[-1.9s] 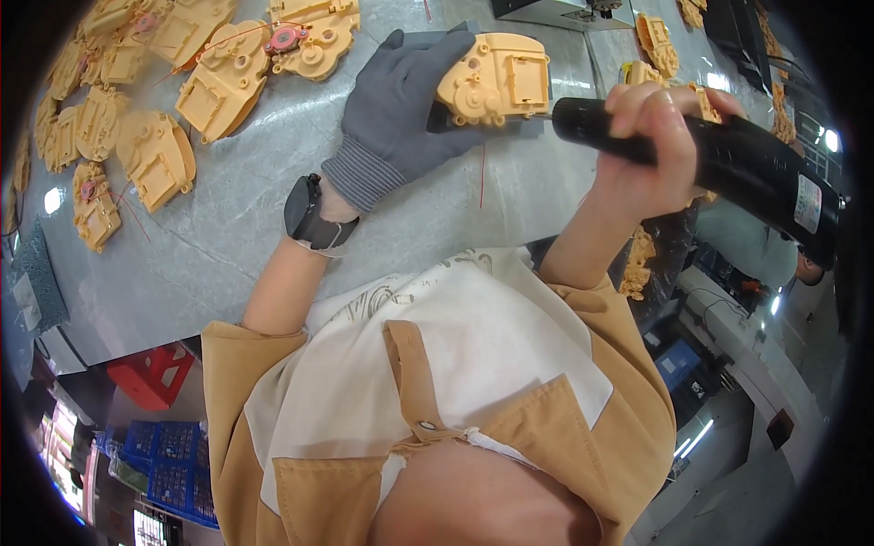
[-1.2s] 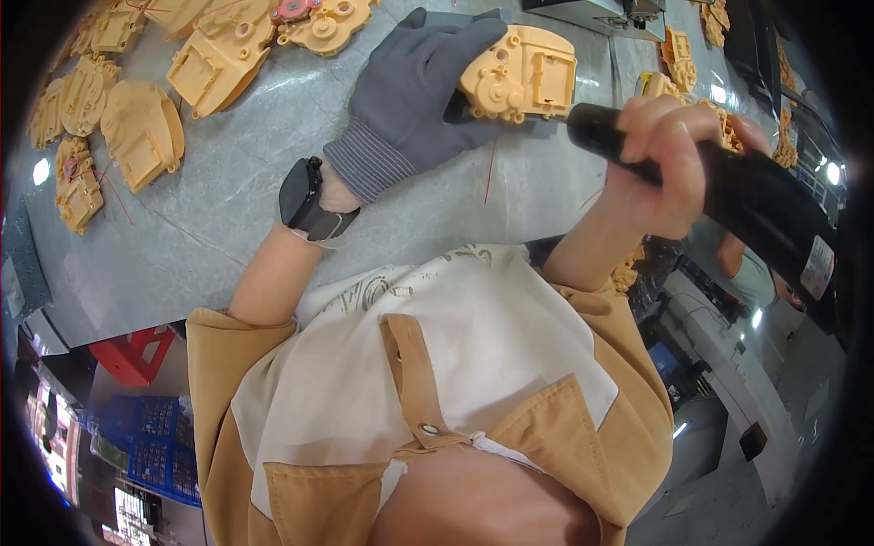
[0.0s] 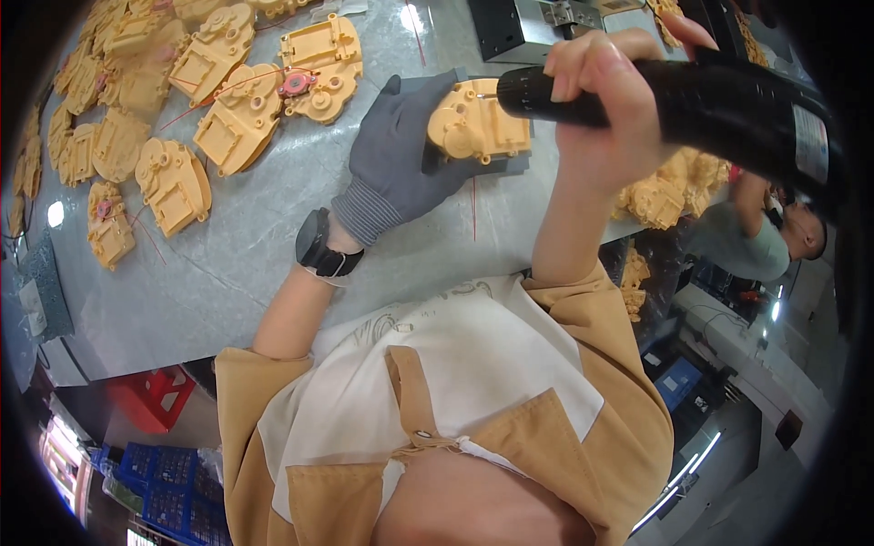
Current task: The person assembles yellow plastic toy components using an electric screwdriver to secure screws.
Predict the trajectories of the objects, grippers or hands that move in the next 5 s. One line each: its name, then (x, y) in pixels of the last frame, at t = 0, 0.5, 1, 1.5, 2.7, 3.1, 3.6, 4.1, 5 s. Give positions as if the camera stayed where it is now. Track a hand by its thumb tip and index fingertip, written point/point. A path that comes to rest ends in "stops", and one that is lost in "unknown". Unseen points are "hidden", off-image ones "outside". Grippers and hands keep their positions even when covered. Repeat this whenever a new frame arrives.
black electric screwdriver: (683, 104) (616, 28) (612, 32) (637, 39) (694, 226) (672, 209) (666, 214) (726, 115) (683, 211)
yellow plastic gearbox housing: (173, 184) (173, 184) (173, 184) (173, 184) (193, 171) (253, 175) (479, 122) (487, 142) (473, 141)
left hand: (469, 158)/(445, 74) (470, 161)/(452, 78) (472, 161)/(454, 81) (467, 142)/(448, 76) (185, 202)/(182, 145) (258, 208)/(229, 140) (441, 172)/(441, 72) (484, 173)/(476, 89) (463, 188)/(455, 105)
right hand: (602, 62)/(657, 1) outside (484, 14)/outside (527, 8)/outside (691, 208)/(715, 173) (665, 189)/(681, 159) (652, 192)/(675, 167) (707, 75)/(740, 74) (645, 176)/(706, 141)

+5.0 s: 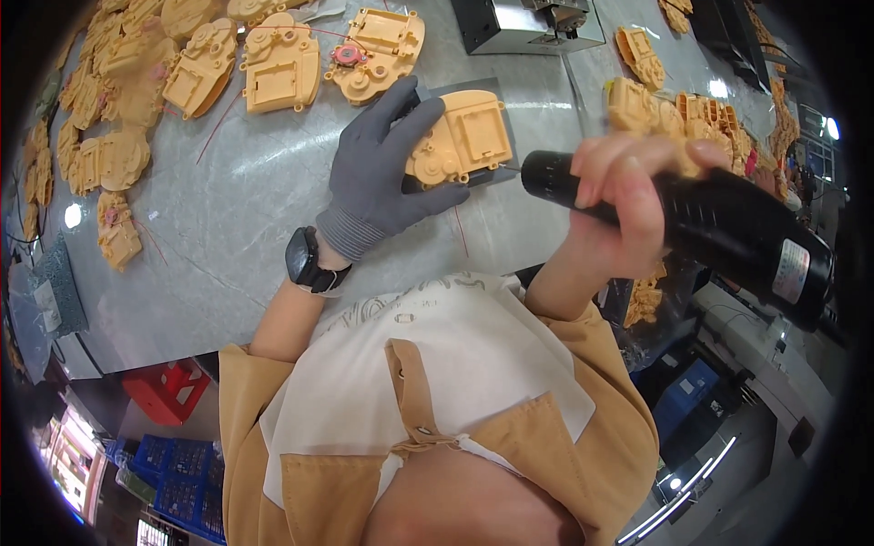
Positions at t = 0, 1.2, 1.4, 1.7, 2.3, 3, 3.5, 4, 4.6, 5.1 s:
black electric screwdriver: (683, 212) (646, 198) (642, 198) (626, 197) (737, 119) outside (685, 46) (639, 236) (581, 206) (628, 240)
left hand: (455, 186)/(440, 101) (462, 185)/(443, 104) (462, 187)/(442, 106) (459, 186)/(439, 105) (458, 189)/(437, 108) (450, 382)/outside (411, 232)/(363, 115) (445, 187)/(433, 111) (449, 189)/(439, 110) (451, 185)/(441, 113)
right hand: (636, 171)/(711, 130) (579, 177)/(681, 97) (576, 176)/(685, 100) (541, 183)/(643, 97) (755, 97)/(760, 78) outside (624, 10)/outside (559, 214)/(657, 113) (493, 181)/(553, 113) (568, 202)/(639, 146)

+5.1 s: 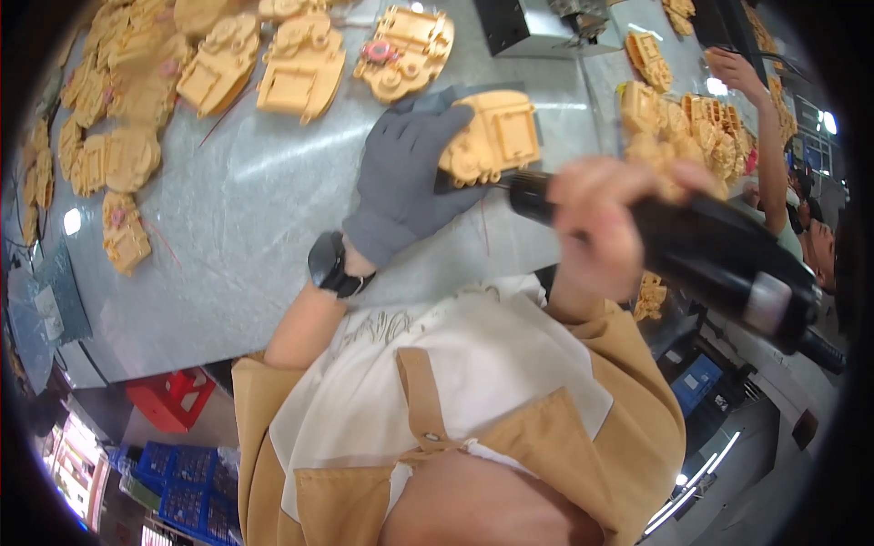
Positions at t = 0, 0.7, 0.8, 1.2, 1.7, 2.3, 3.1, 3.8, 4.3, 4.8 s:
black electric screwdriver: (669, 239) (640, 36) (713, 78) (699, 152) (673, 79) (655, 57) (612, 39) (718, 199) (714, 179) (701, 181)
yellow plastic gearbox housing: (489, 136) (495, 136) (484, 135) (488, 132) (489, 139) (489, 139) (486, 139) (496, 119) (195, 367) hidden
left hand: (478, 185)/(473, 113) (473, 186)/(462, 109) (472, 187)/(455, 106) (479, 182)/(449, 89) (480, 180)/(456, 90) (480, 181)/(459, 93) (479, 177)/(458, 93) (488, 147)/(462, 82) (202, 387)/(168, 358) (413, 86)/(459, 19)
right hand: (614, 204)/(679, 155) outside (668, 32)/(703, 22) (624, 106)/(684, 52) (585, 35)/(674, 16) (525, 11)/outside (486, 30)/outside (741, 191)/(767, 168) (715, 157)/(730, 144) (694, 154)/(714, 133)

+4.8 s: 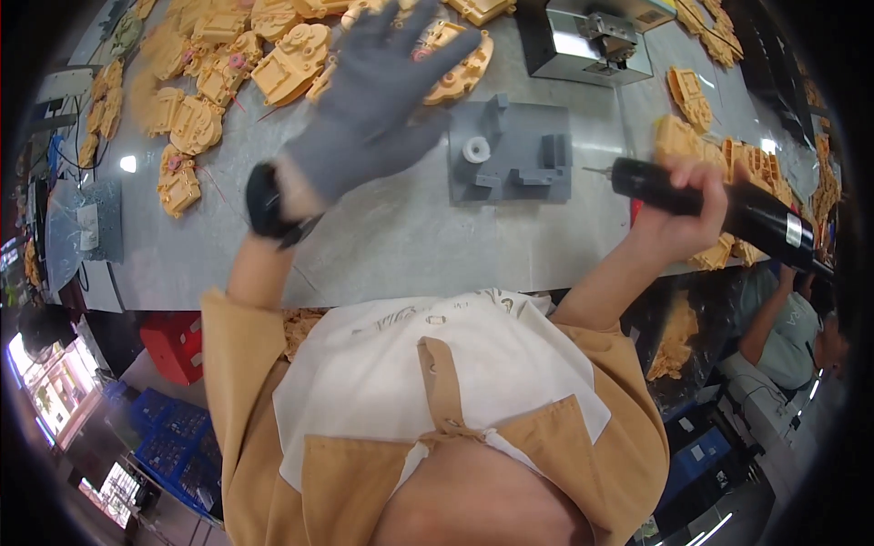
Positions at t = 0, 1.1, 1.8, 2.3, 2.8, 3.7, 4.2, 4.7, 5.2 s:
black electric screwdriver: (721, 205) (698, 236) (719, 59) (737, 189) (708, 210) (762, 158) (664, 49) (671, 222) (635, 193)
yellow gearbox housing with pink gear: (457, 61) (457, 61) (516, 153) (522, 143) (517, 143) (516, 141) (522, 144) (523, 142) (516, 140)
left hand: (443, 94)/(483, 34) (535, 165)/(523, 68) (498, 198)/(486, 122) (500, 191)/(490, 113) (497, 188)/(495, 111) (492, 175)/(489, 111) (479, 190)/(489, 109) (494, 187)/(501, 109) (498, 187)/(504, 112)
right hand: (712, 174)/(737, 154) (682, 197)/(708, 186) outside (686, 140)/(735, 93) (643, 159)/(708, 121) (765, 129)/(767, 112) (686, 16)/outside (600, 185)/(694, 107) (558, 162)/(620, 98)

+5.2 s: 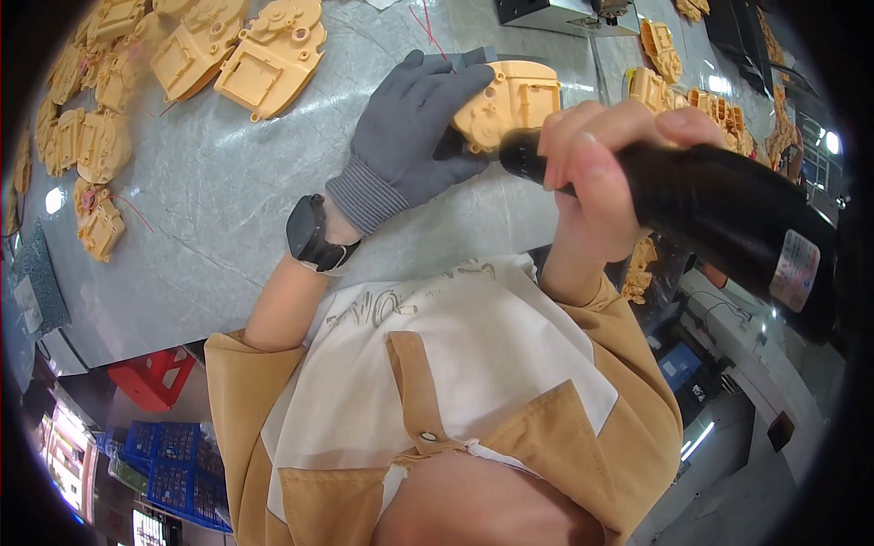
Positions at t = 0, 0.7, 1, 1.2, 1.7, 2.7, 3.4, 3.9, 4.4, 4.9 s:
black electric screwdriver: (676, 195) (774, 73) (724, 19) (770, 160) (727, 91) (667, 59) (674, 62) (723, 220) (694, 165) (705, 250)
yellow gearbox housing with pink gear: (507, 104) (509, 107) (502, 104) (517, 107) (507, 108) (508, 114) (500, 114) (508, 121) (224, 346) hidden
yellow plastic gearbox housing: (270, 59) (270, 59) (270, 59) (270, 59) (270, 59) (270, 59) (270, 59) (270, 59) (270, 59) (331, 79)
gray plastic assembly jig: (471, 60) (471, 60) (471, 60) (471, 60) (471, 60) (471, 60) (471, 60) (508, 108) (499, 115) (499, 115)
left hand: (477, 153)/(493, 71) (479, 158)/(484, 73) (476, 157)/(478, 67) (492, 155)/(483, 57) (489, 155)/(484, 63) (488, 161)/(485, 70) (498, 158)/(479, 62) (447, 144)/(476, 77) (214, 352)/(195, 358) (305, 83)/(342, 26)

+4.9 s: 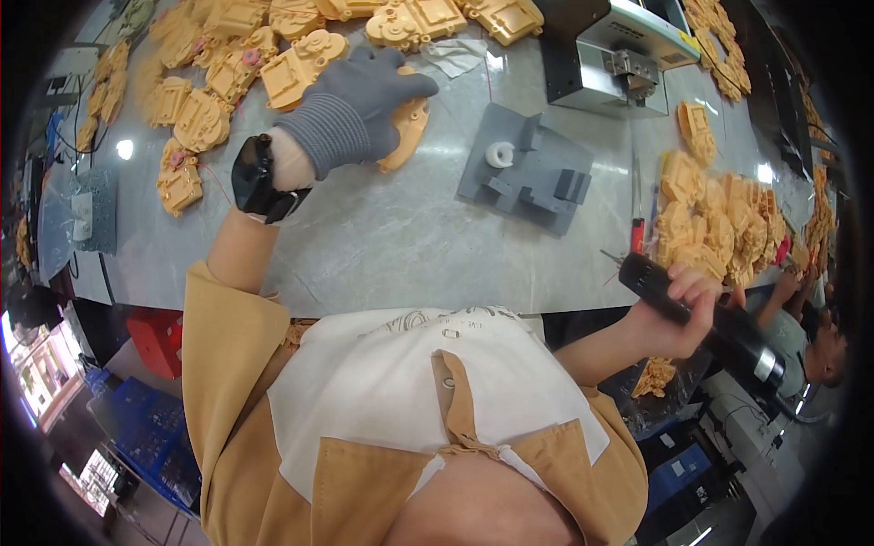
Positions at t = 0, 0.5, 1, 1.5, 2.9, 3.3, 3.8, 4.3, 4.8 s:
black electric screwdriver: (707, 319) (689, 281) (687, 286) (764, 152) (712, 277) (703, 284) (674, 291) (666, 292) (660, 290)
yellow plastic gearbox housing: (404, 128) (466, 155) (567, 170) (544, 185) (539, 200) stops
left hand: (383, 126)/(420, 85) (452, 138)/(433, 111) (553, 164)/(558, 112) (535, 226)/(551, 140) (507, 239)/(519, 161) (509, 244)/(520, 163) (531, 269)/(523, 241) (523, 263)/(515, 244) (518, 262)/(514, 246)
right hand: (709, 301)/(739, 276) (678, 251)/(706, 236) (675, 254)/(702, 239) (765, 102)/(786, 99) (694, 252)/(753, 202) (670, 248)/(730, 210) (670, 311)/(735, 248) (671, 313)/(732, 248) (661, 305)/(719, 239)

